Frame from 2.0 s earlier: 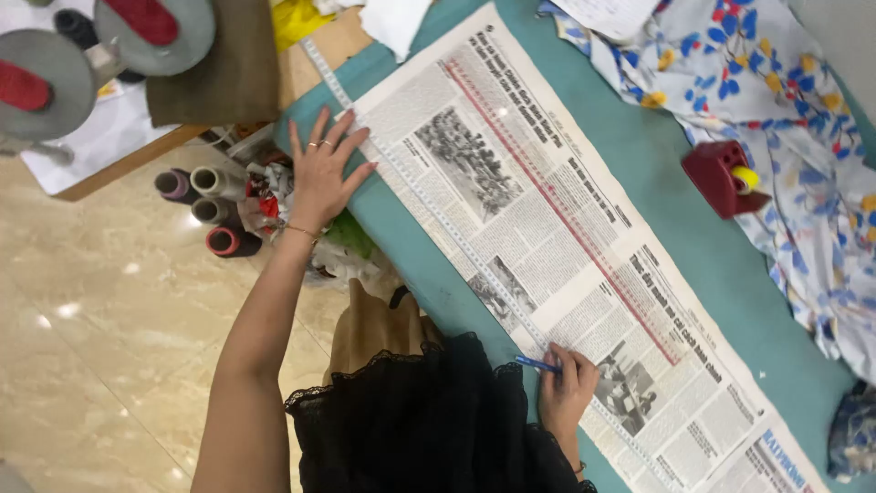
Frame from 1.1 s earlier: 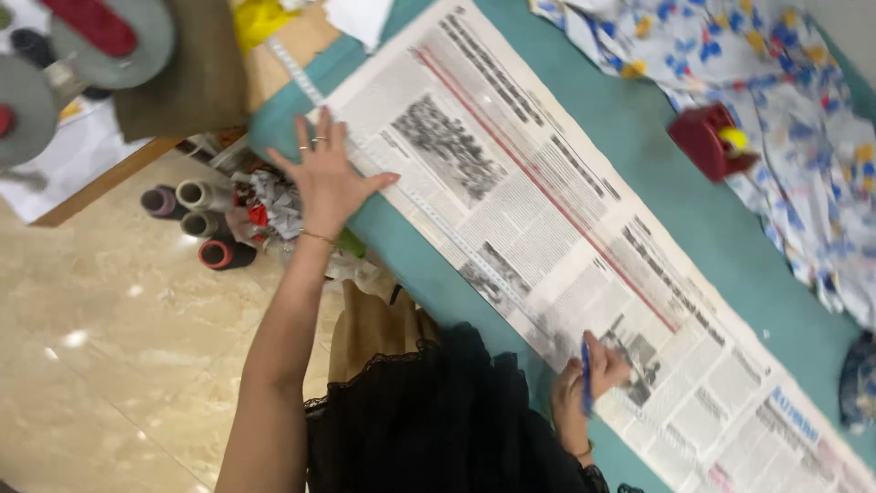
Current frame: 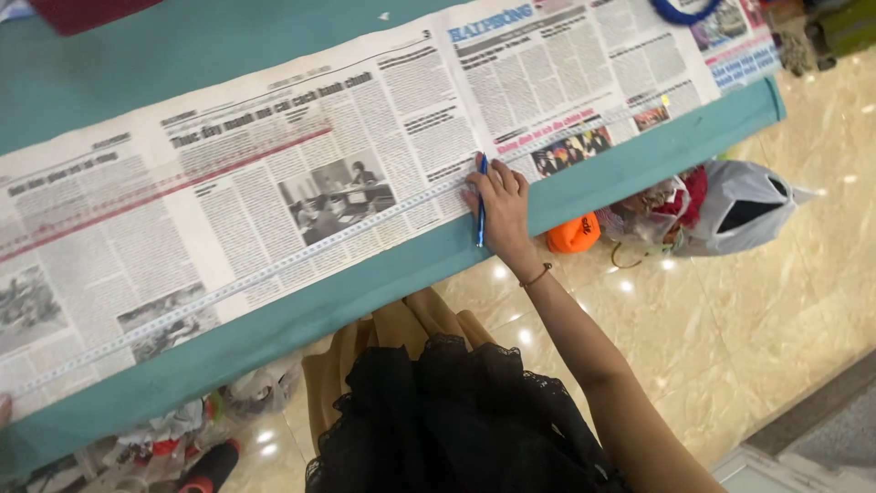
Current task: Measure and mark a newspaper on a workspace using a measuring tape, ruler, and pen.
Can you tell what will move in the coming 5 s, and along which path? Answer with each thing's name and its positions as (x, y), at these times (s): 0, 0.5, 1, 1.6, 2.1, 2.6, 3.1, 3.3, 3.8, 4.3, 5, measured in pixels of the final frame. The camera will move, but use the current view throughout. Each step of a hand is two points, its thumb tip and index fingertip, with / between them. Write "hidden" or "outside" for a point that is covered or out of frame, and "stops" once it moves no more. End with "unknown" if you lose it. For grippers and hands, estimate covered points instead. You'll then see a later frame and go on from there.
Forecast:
white measuring tape: (233, 289) (246, 301) (238, 289) (272, 282) (290, 281) (306, 272) (300, 281) (302, 275) (306, 276) (311, 283) (314, 276)
blue pen: (482, 200) (522, 198) (562, 178) (555, 182) (589, 165) (616, 154) (550, 181) (553, 178) (552, 184) (556, 194) (552, 194)
right hand: (466, 193)/(471, 178) (507, 186)/(515, 170) (549, 164)/(560, 149) (553, 165)/(563, 143) (581, 160)/(598, 146) (606, 150)/(627, 141) (536, 172)/(561, 161) (540, 172)/(565, 157) (541, 177)/(564, 158) (547, 193)/(568, 172) (544, 194)/(562, 171)

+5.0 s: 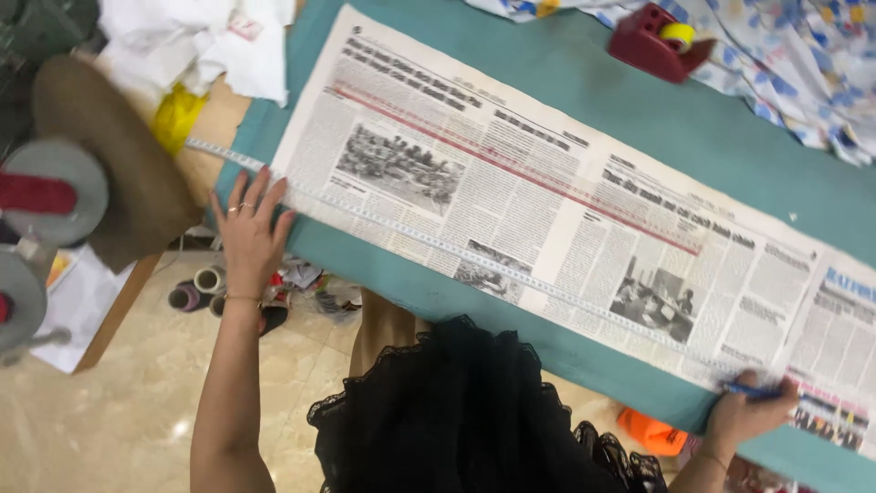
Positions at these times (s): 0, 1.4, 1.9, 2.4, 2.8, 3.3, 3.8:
white measuring tape: (552, 290) (522, 301) (523, 300) (575, 313) (687, 361) (758, 387) (770, 392)
blue pen: (753, 392) outside outside outside outside outside outside
right hand: (745, 385)/(780, 383) outside outside outside outside outside outside

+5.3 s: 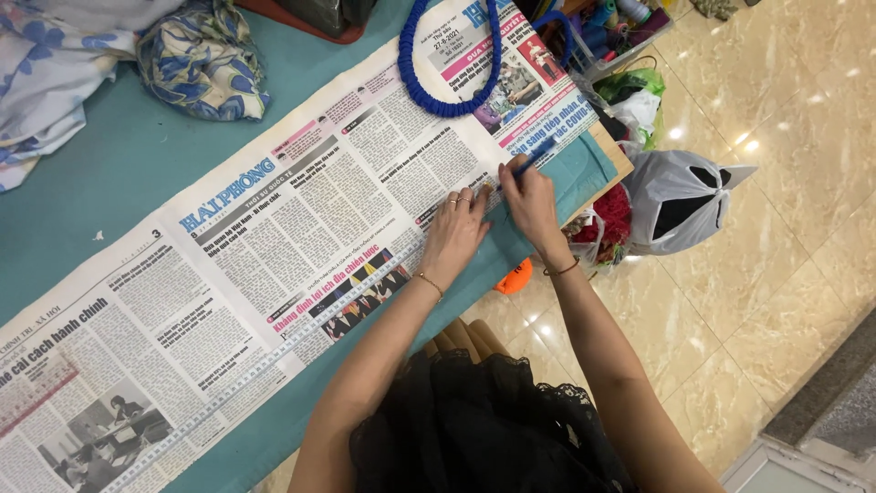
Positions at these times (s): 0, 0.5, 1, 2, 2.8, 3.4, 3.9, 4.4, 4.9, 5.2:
white measuring tape: (157, 452) (143, 465) (125, 482) (109, 491) outside outside outside outside outside outside
blue pen: (534, 156) (522, 202) (522, 190) (514, 207) (509, 202) (439, 246) (431, 247) (416, 275) (427, 261) (412, 286)
left hand: (488, 221)/(483, 185) (478, 234)/(468, 204) (475, 236)/(470, 207) (475, 236)/(470, 204) (404, 299)/(388, 267) (399, 302)/(387, 268) (400, 301)/(387, 268) (399, 300)/(387, 267) (333, 355)/(308, 324) (322, 365)/(303, 332)
right hand: (499, 168)/(503, 172) (503, 182)/(495, 181) (495, 186)/(498, 187) (492, 191)/(488, 188) (493, 187)/(490, 190) (411, 246)/(421, 249) (405, 251)/(417, 251) (397, 263)/(392, 259) (408, 247)/(405, 246) (383, 266)/(381, 262)

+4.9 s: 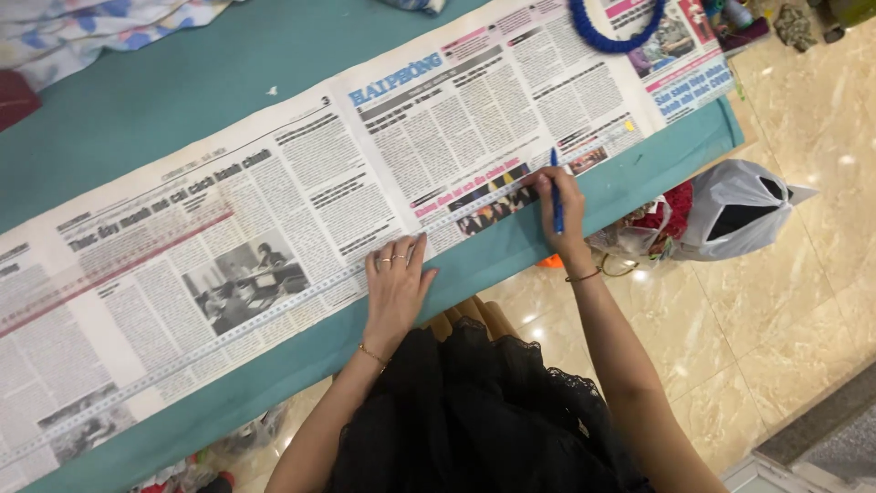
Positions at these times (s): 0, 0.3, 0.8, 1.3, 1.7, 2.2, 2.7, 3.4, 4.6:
white measuring tape: (157, 375) (148, 383) (152, 377) (149, 383) (151, 377) (140, 372) (147, 367) (217, 325) (146, 364)
blue pen: (556, 192) (543, 210) (478, 225) (471, 223) (457, 251) (458, 252) (457, 243) (443, 223) (350, 271)
left hand: (437, 272)/(422, 235) (429, 277)/(419, 240) (429, 270)/(422, 235) (428, 270)/(422, 234) (429, 269)/(422, 235) (324, 327)/(285, 295) (77, 418)/(20, 423) (202, 352)/(180, 329) (293, 330)/(285, 295)
right hand: (541, 175)/(535, 175) (519, 185)/(514, 183) (451, 219)/(459, 225) (449, 218)/(455, 224) (441, 237)/(433, 229) (440, 241)/(433, 234) (441, 228)/(441, 223) (429, 205)/(431, 206) (324, 267)/(333, 277)

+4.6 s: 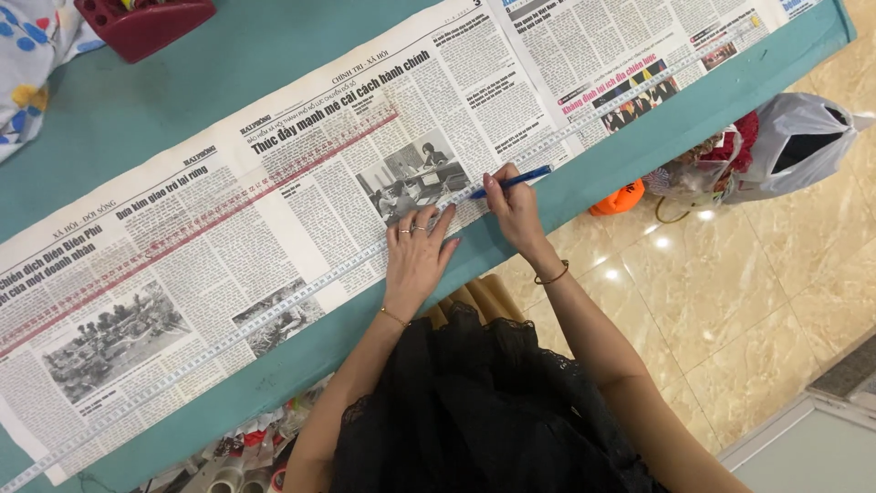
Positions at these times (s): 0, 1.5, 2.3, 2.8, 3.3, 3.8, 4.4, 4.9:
white measuring tape: (326, 279) (281, 311) (307, 288) (319, 272) (310, 255) (228, 145) (246, 141) (266, 172)
blue pen: (512, 181) (373, 191) (321, 148) (445, 220) (437, 213) outside outside (530, 116)
clear ruler with red edge: (199, 227) (210, 227) (197, 95) stops
left hand: (457, 242)/(451, 208) (354, 277)/(346, 256) (275, 324)/(249, 300) (247, 307)/(235, 304) (213, 289)/(206, 278) (2, 277)/(0, 282) outside (126, 291)/(89, 276)
right hand: (487, 178)/(491, 190) (355, 204)/(349, 180) (304, 163)/(291, 132) (427, 232)/(430, 217) (427, 208)/(421, 204) outside outside (502, 119)/(506, 114)

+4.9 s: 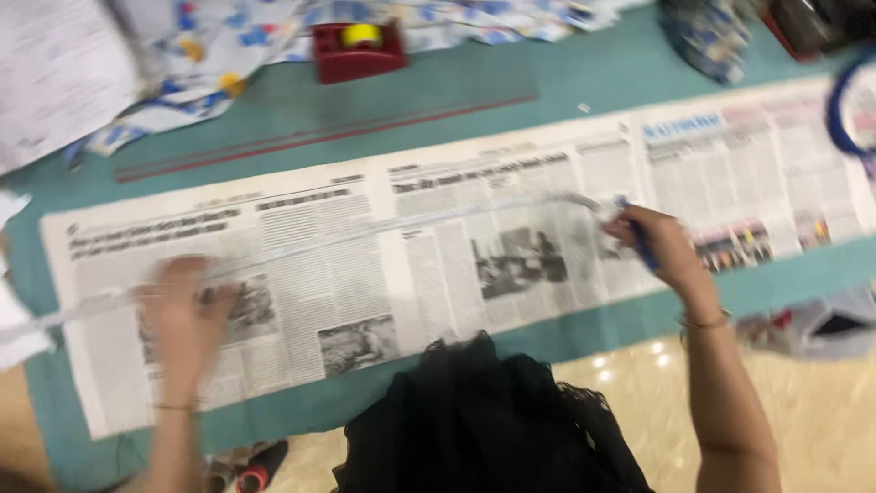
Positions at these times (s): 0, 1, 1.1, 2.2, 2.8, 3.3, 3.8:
white measuring tape: (397, 223) (471, 223) (472, 220) (506, 216) (514, 215) (513, 217) (506, 216)
blue pen: (638, 236) (723, 224) (731, 223) (774, 207) (781, 209) (790, 212) (788, 209)
left hand: (232, 296)/(208, 274) (518, 271)/(503, 281) (519, 272)/(506, 282) (518, 281)/(497, 291) (515, 284)/(497, 295) (509, 287)/(492, 296) (507, 286)/(491, 296)
right hand: (611, 230)/(615, 227) (706, 213)/(725, 211) (714, 212)/(737, 212) (767, 194)/(775, 196) (770, 197)/(779, 198) (780, 202)/(793, 200) (780, 201)/(791, 198)

